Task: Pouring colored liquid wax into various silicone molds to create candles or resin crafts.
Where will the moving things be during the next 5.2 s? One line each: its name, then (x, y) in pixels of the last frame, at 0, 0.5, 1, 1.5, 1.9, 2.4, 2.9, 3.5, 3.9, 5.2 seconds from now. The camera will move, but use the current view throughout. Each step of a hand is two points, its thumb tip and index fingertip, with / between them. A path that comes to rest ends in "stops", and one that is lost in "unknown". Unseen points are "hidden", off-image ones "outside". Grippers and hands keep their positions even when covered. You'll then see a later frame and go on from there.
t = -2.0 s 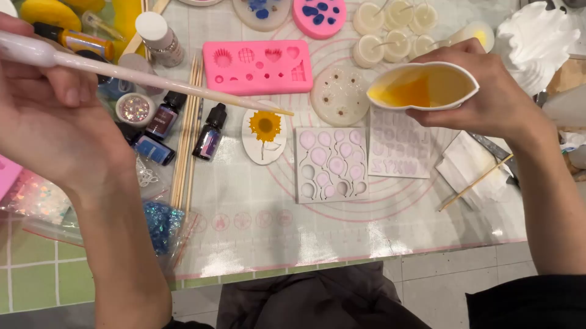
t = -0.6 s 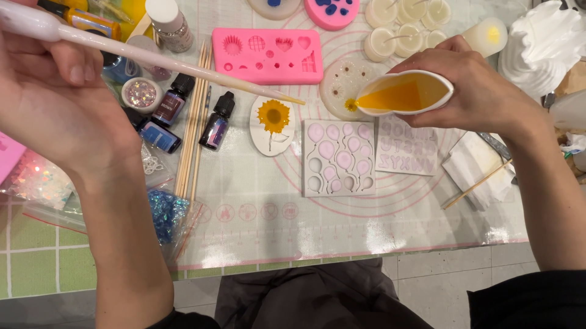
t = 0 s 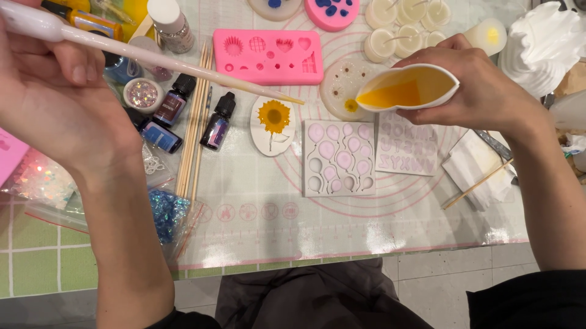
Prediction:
white paper cup of yellow wax: (408, 88) (395, 76) (391, 75) (404, 59) (421, 45) (419, 48) (414, 54) (410, 53) (409, 51) (424, 42)
clear plastic pipette: (137, 53) (139, 52) (139, 52) (139, 53) (137, 48) (142, 49) (146, 48) (147, 50) (149, 49) (139, 47)
left hand: (61, 164)/(94, 161) (69, 165)/(101, 164) (81, 161)/(112, 161) (91, 157)/(120, 158) (94, 150)/(123, 154) (4, 28)/(65, 48) (4, 29)/(64, 52) (4, 29)/(66, 51) (8, 29)/(68, 50) (58, 143)/(92, 147)
right hand: (408, 124)/(397, 75) (397, 111)/(384, 61) (392, 110)/(378, 64) (396, 99)/(394, 52) (409, 88)/(413, 37) (409, 87)/(413, 48) (407, 89)/(412, 53) (406, 86)/(409, 54) (404, 85)/(408, 51) (415, 80)/(424, 38)

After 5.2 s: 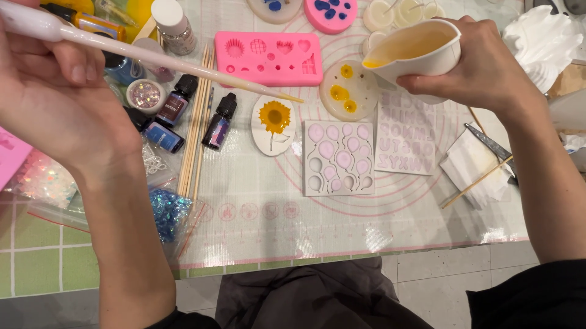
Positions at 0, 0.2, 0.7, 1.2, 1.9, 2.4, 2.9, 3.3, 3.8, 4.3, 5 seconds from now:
white paper cup of yellow wax: (414, 49) (412, 51) (414, 49) (423, 61) (424, 59) (441, 51) (440, 63) (437, 66) (409, 54) (397, 54) (402, 48)
clear plastic pipette: (137, 53) (137, 52) (138, 49) (139, 48) (142, 47) (142, 45) (144, 48) (145, 49) (147, 48) stops
left hand: (55, 146)/(89, 150) (52, 156)/(87, 160) (55, 161)/(90, 163) (73, 153)/(105, 155) (85, 149)/(115, 150) (4, 34)/(61, 42) (4, 35)/(59, 39) (6, 35)/(60, 40) (9, 28)/(64, 42) (19, 31)/(73, 51) (8, 24)/(66, 57)
right hand: (407, 86)/(415, 46) (405, 87)/(414, 46) (405, 84)/(417, 44) (416, 94)/(420, 55) (418, 92)/(422, 54) (429, 88)/(437, 47) (429, 100)/(436, 56) (427, 102)/(432, 61) (401, 91)/(405, 52) (392, 89)/(393, 54) (394, 85)/(395, 46)

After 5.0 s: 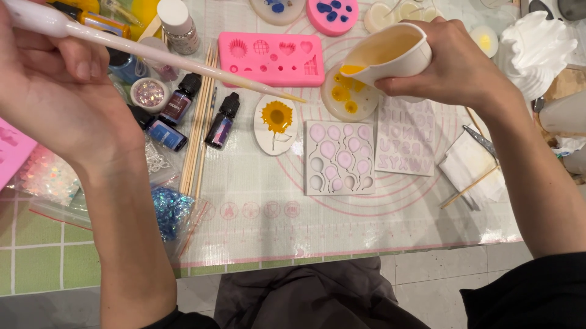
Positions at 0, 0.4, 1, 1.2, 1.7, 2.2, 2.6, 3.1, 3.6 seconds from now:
white paper cup of yellow wax: (388, 53) (384, 55) (429, 76) (427, 80) (418, 82) (416, 81) (428, 68) (421, 72) (418, 72)
left hand: (3, 30)/(60, 62) (4, 33)/(62, 68) (6, 42)/(61, 54) (6, 47)/(59, 47) stops
right hand: (381, 89)/(382, 51) (378, 89)/(381, 55) (420, 110)/(424, 71) (420, 115)/(425, 81) (414, 115)/(415, 80) (413, 113)/(414, 79) (420, 104)/(425, 62) (414, 102)/(417, 69) (413, 101)/(415, 71)

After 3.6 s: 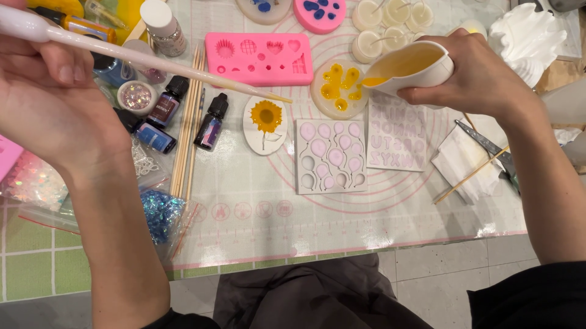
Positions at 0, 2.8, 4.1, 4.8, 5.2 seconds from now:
white paper cup of yellow wax: (410, 68) (407, 85) (475, 224) (481, 211) (484, 212)
clear plastic pipette: (127, 54) (127, 51) (441, 179) (574, 216) (576, 222)
left hand: outside/(46, 43) outside/(43, 34) (358, 121)/(392, 134) outside outside
right hand: (406, 97)/(408, 67) (406, 117)/(399, 82) (441, 221)/(494, 200) (445, 209)/(492, 194) (450, 206)/(486, 199)

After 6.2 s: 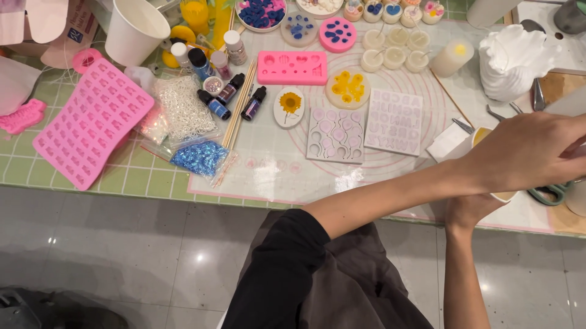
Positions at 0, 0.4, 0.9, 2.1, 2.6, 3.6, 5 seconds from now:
white paper cup of yellow wax: (493, 164) (495, 176) (493, 174) (496, 165) (490, 183) (482, 189) (445, 133)
clear plastic pipette: hidden hidden (572, 108) (536, 118) (518, 148) (498, 167) (432, 108)
left hand: outside/(575, 146) outside/(576, 127) (585, 128)/(565, 119) (565, 80)/(558, 83) (543, 154)/(532, 137) (481, 158)/(509, 150) (426, 116)/(432, 89)
right hand: (463, 167)/(507, 163) (461, 168)/(499, 159) (455, 168)/(494, 157) (462, 161)/(501, 153) (456, 165)/(516, 159) (455, 168)/(501, 164) (415, 131)/(463, 105)

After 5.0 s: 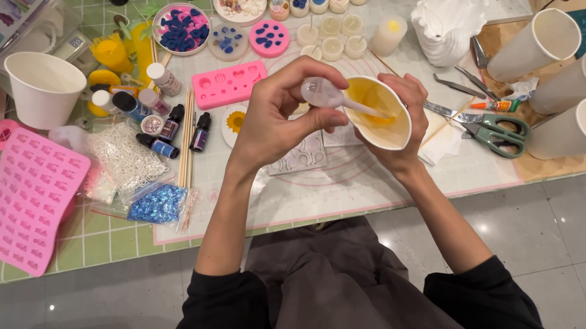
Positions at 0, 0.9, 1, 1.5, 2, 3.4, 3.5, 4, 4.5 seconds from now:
white paper cup of yellow wax: (376, 113) (379, 113) (379, 112) (389, 114) (390, 116) (375, 112) (363, 107) (261, 80) (222, 71)
clear plastic pipette: (343, 101) (342, 95) (344, 95) (363, 103) (367, 105) (300, 78) (270, 81) (129, 75) (107, 76)
left hand: (341, 111)/(337, 83) (352, 96)/(336, 77) (352, 93)/(336, 78) (369, 118)/(365, 89) (374, 107)/(369, 95) (249, 59)/(274, 68) (211, 61)/(241, 69) (62, 63)/(104, 68) (40, 68)/(75, 71)
right hand: (349, 118)/(384, 83) (357, 115)/(391, 84) (357, 115)/(391, 84) (364, 119)/(398, 86) (365, 120)/(399, 88) (360, 120)/(371, 90) (350, 116)/(356, 87) (266, 102)/(246, 71) (235, 91)/(203, 69)

